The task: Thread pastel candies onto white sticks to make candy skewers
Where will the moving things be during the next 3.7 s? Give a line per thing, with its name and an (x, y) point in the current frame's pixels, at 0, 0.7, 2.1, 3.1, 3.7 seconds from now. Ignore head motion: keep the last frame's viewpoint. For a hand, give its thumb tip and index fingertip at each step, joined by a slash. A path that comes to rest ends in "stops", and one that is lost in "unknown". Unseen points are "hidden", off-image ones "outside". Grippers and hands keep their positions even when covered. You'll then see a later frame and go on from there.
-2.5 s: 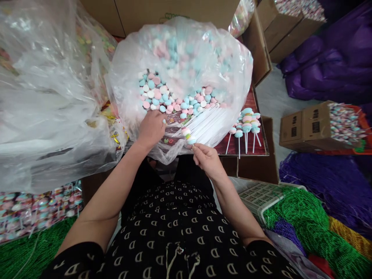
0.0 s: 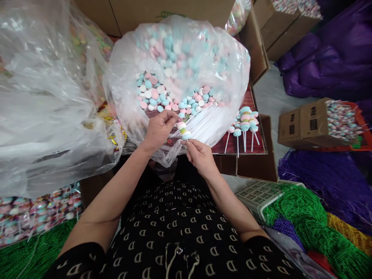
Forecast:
white stick with pastel candies: (184, 132) (190, 124) (198, 127) (183, 132) (185, 125)
left hand: (176, 118)/(177, 119) (160, 122)/(163, 118) (178, 119)/(179, 122) (177, 116)/(177, 118) (172, 107)/(175, 113)
right hand: (184, 140)/(178, 144) (189, 132)/(184, 137) (197, 136)/(190, 138) (181, 139)/(177, 144) (184, 132)/(179, 138)

